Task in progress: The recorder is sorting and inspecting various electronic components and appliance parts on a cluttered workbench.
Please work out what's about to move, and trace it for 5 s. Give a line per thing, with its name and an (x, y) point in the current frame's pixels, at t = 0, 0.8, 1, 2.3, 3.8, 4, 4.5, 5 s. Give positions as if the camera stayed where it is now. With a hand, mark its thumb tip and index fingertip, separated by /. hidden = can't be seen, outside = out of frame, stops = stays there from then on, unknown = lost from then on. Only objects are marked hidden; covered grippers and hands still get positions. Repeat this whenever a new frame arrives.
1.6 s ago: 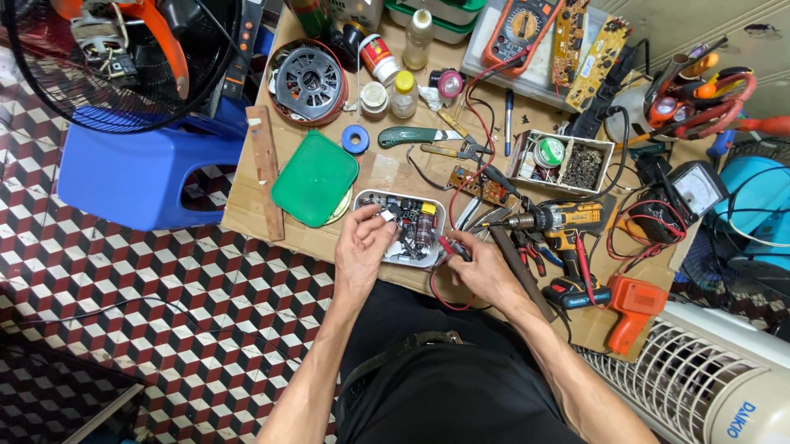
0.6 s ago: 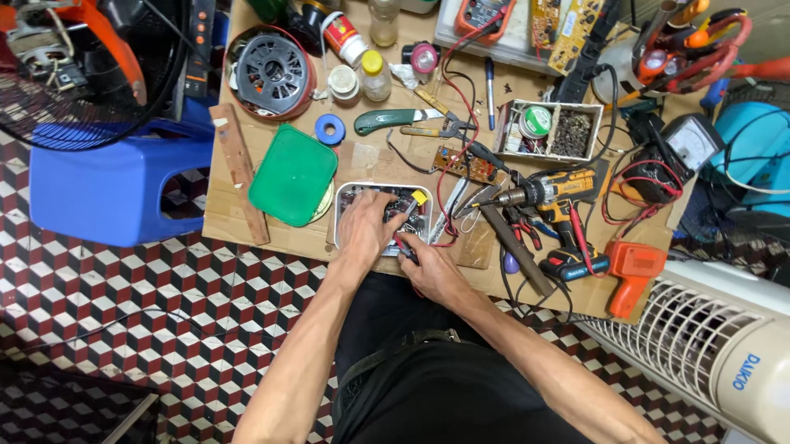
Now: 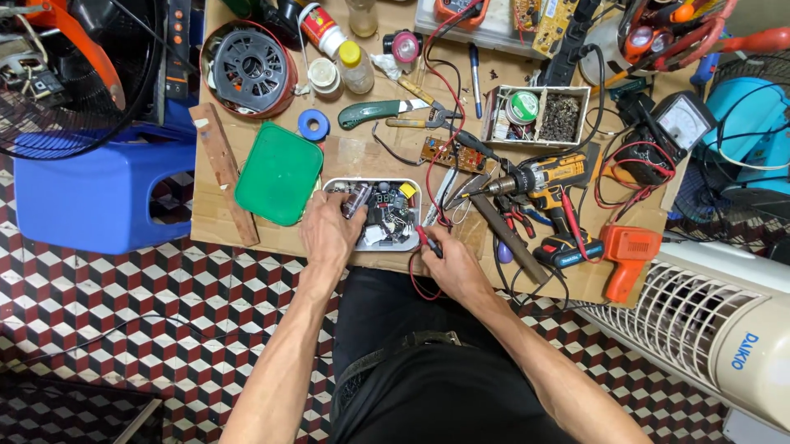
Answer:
red multimeter probe: (422, 236) (443, 240) (445, 236) (403, 223) (474, 240) (472, 240) (444, 237) (428, 233)
black multimeter probe: (434, 247) (461, 253) (466, 252) (421, 234) (489, 256) (487, 257) (461, 251) (447, 246)
yellow box capacitor: (407, 190) (407, 190) (407, 190) (396, 227) stops
left hand: (364, 211)/(347, 198) (416, 207)/(411, 202) (415, 205)/(412, 205) (389, 253)/(383, 240) (400, 205)/(404, 195) (397, 209)/(401, 205) (361, 222)/(371, 207) (368, 229)/(373, 210)
right hand: (426, 249)/(426, 230) (446, 252)/(446, 234) (448, 250)/(443, 233) (399, 240)/(406, 243) (464, 253)/(472, 272) (462, 254)/(467, 269) (438, 254)/(442, 264) (424, 254)/(425, 260)

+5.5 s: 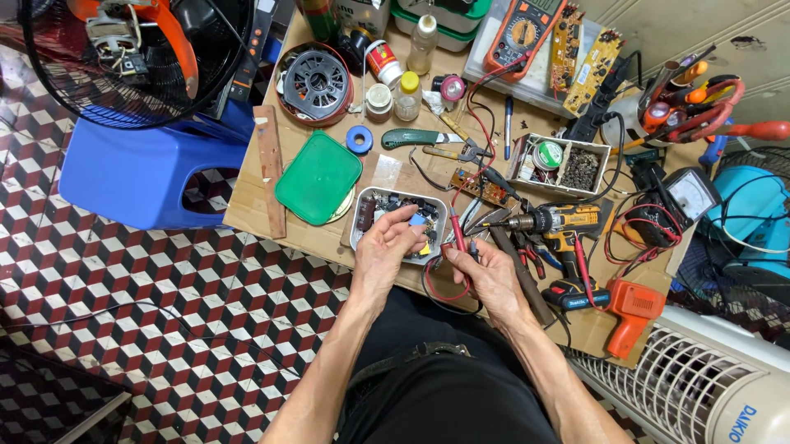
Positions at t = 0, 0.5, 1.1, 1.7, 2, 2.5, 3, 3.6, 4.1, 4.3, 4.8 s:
red multimeter probe: (458, 234) (423, 229) (432, 242) (430, 246) (429, 248) (429, 255) (436, 263) (435, 263) (443, 264) stops
black multimeter probe: (473, 249) (440, 250) (457, 266) (458, 270) (458, 266) (447, 249) (434, 233) (436, 231) (442, 227) stops
small blue capacitor: (417, 220) (414, 219) (406, 215) (405, 213) (402, 214) (396, 212) (412, 220) (416, 220) (424, 216) (427, 215) (431, 217)
left hand: (416, 229)/(415, 210) (405, 222)/(415, 213) (402, 221)/(405, 208) (402, 216)/(407, 207) (403, 218)/(405, 207) (396, 218)/(398, 207) (413, 225)/(417, 214) (421, 226)/(421, 213) (428, 223)/(432, 212) stops
right hand: (451, 252)/(448, 256) (418, 249)/(417, 239) (433, 268)/(435, 239) (432, 272)/(430, 245) (430, 273)/(435, 245) (444, 250)/(440, 235) (435, 225)/(424, 217) (438, 227)/(428, 219) (446, 225)/(437, 218) stops

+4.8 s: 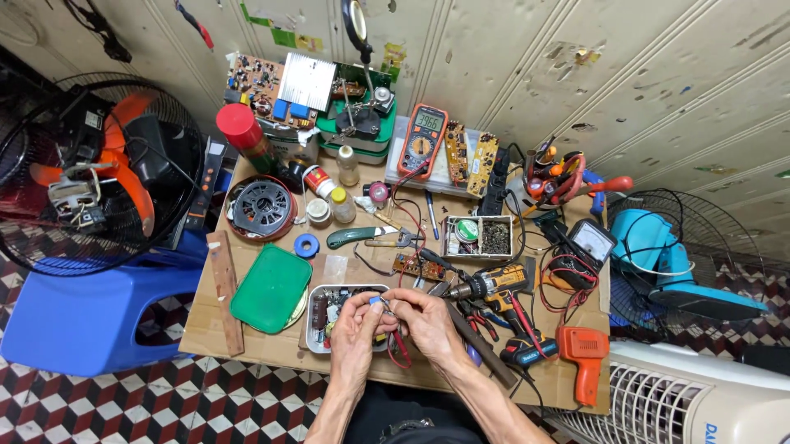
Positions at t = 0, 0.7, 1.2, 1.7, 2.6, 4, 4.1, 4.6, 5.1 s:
red multimeter probe: (399, 342) (397, 346) (396, 347) (394, 348) (392, 333) (383, 336) (382, 337) (378, 340) (376, 340)
black multimeter probe: (390, 308) (390, 314) (387, 315) (385, 316) (406, 341) (400, 342) (400, 345) (394, 345) (390, 347)
left hand: (378, 305)/(381, 296) (377, 311)/(378, 301) (374, 311)/(377, 300) (372, 313)/(375, 304) (355, 329)/(352, 310) (353, 318)/(357, 310) (354, 319)/(357, 310) (358, 321)/(358, 313) (369, 326)/(361, 310)
right hand: (393, 305)/(384, 300) (391, 310)/(384, 305) (390, 309)/(381, 305) (388, 311)/(380, 307) (387, 347)/(390, 360) (384, 350)/(377, 341) (382, 352)/(376, 341) (378, 351)/(371, 355) (374, 351)/(371, 359)

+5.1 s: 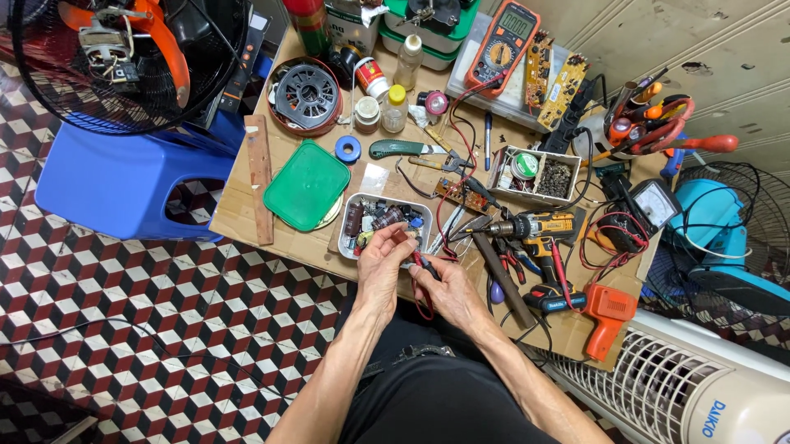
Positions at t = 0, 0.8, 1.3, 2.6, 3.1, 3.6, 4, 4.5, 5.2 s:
red multimeter probe: (416, 258) (416, 265) (412, 274) (422, 268) (421, 259) (396, 248) (382, 241) (400, 246) hidden
black multimeter probe: (430, 268) (429, 253) (437, 258) (450, 252) (452, 247) (425, 241) (411, 232) (402, 263) hidden
small reddish-brown capacitor: (409, 234) (409, 231) (415, 231) (435, 223) (449, 217) (425, 211) (409, 205) (397, 205) hidden
left hand: (412, 243)/(404, 225) (411, 238)/(404, 222) (419, 247)/(412, 229) (432, 238)/(429, 220) (439, 231)/(441, 215) (421, 227)/(428, 213) (405, 217)/(412, 204) (404, 217)/(408, 209) (393, 112)/(399, 126)
right hand: (412, 268)/(406, 275) (429, 259)/(426, 242) (437, 245)/(422, 231) (451, 236)/(435, 225) (460, 235)/(448, 220) (434, 235)/(431, 217) (420, 224)/(418, 208) (387, 264)/(383, 260) (472, 30)/(493, 19)

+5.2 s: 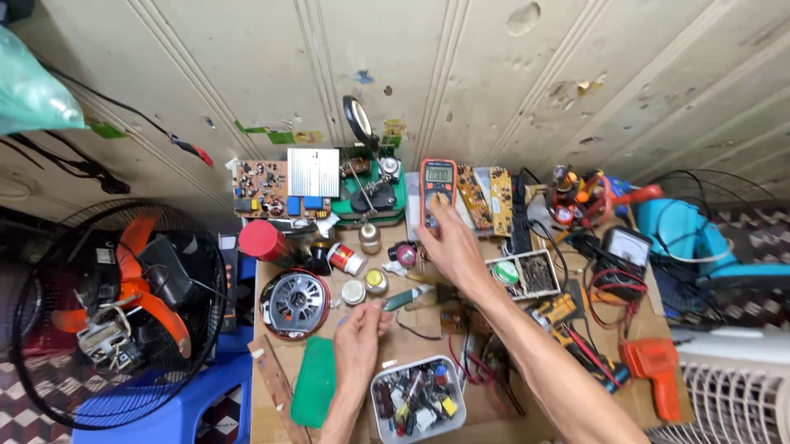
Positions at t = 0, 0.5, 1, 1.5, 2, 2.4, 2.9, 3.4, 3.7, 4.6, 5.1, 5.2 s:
helping-hands magnifier stand: (370, 163) (370, 163) (353, 160) (345, 160) (353, 155) (349, 152) (364, 144) (381, 144) (415, 140) outside outside outside
left hand: (378, 307)/(387, 311) (333, 293)/(333, 282) (320, 377)/(313, 367) (320, 329)/(320, 320) (346, 199)/(298, 160) (350, 197)/(297, 156) (344, 187)/(288, 150) (338, 186)/(286, 151) (334, 187)/(281, 159) outside outside outside
right hand: (416, 229)/(426, 209) (366, 165)/(370, 159) (361, 170)/(370, 176) (352, 170)/(363, 172) (362, 168)/(372, 171) (361, 165)/(370, 163) (371, 156)/(377, 155) (387, 154)/(392, 157) (415, 151)/(422, 157) outside outside outside

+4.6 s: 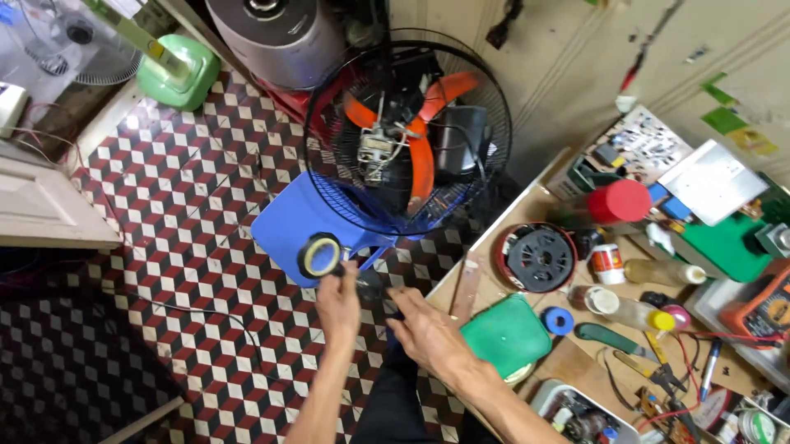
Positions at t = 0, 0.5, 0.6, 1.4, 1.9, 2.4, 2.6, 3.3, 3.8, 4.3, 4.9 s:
helping-hands magnifier stand: (343, 269) (319, 205) (323, 200) hidden hidden hidden hidden hidden hidden hidden hidden
left hand: (351, 265)/(345, 292) (327, 200)/(327, 209) (332, 200)/(331, 204) (745, 327)/(745, 317) outside outside outside outside outside outside outside
right hand: (393, 325)/(391, 291) (384, 304)/(390, 284) (374, 293)/(384, 262) outside outside outside outside outside outside outside outside

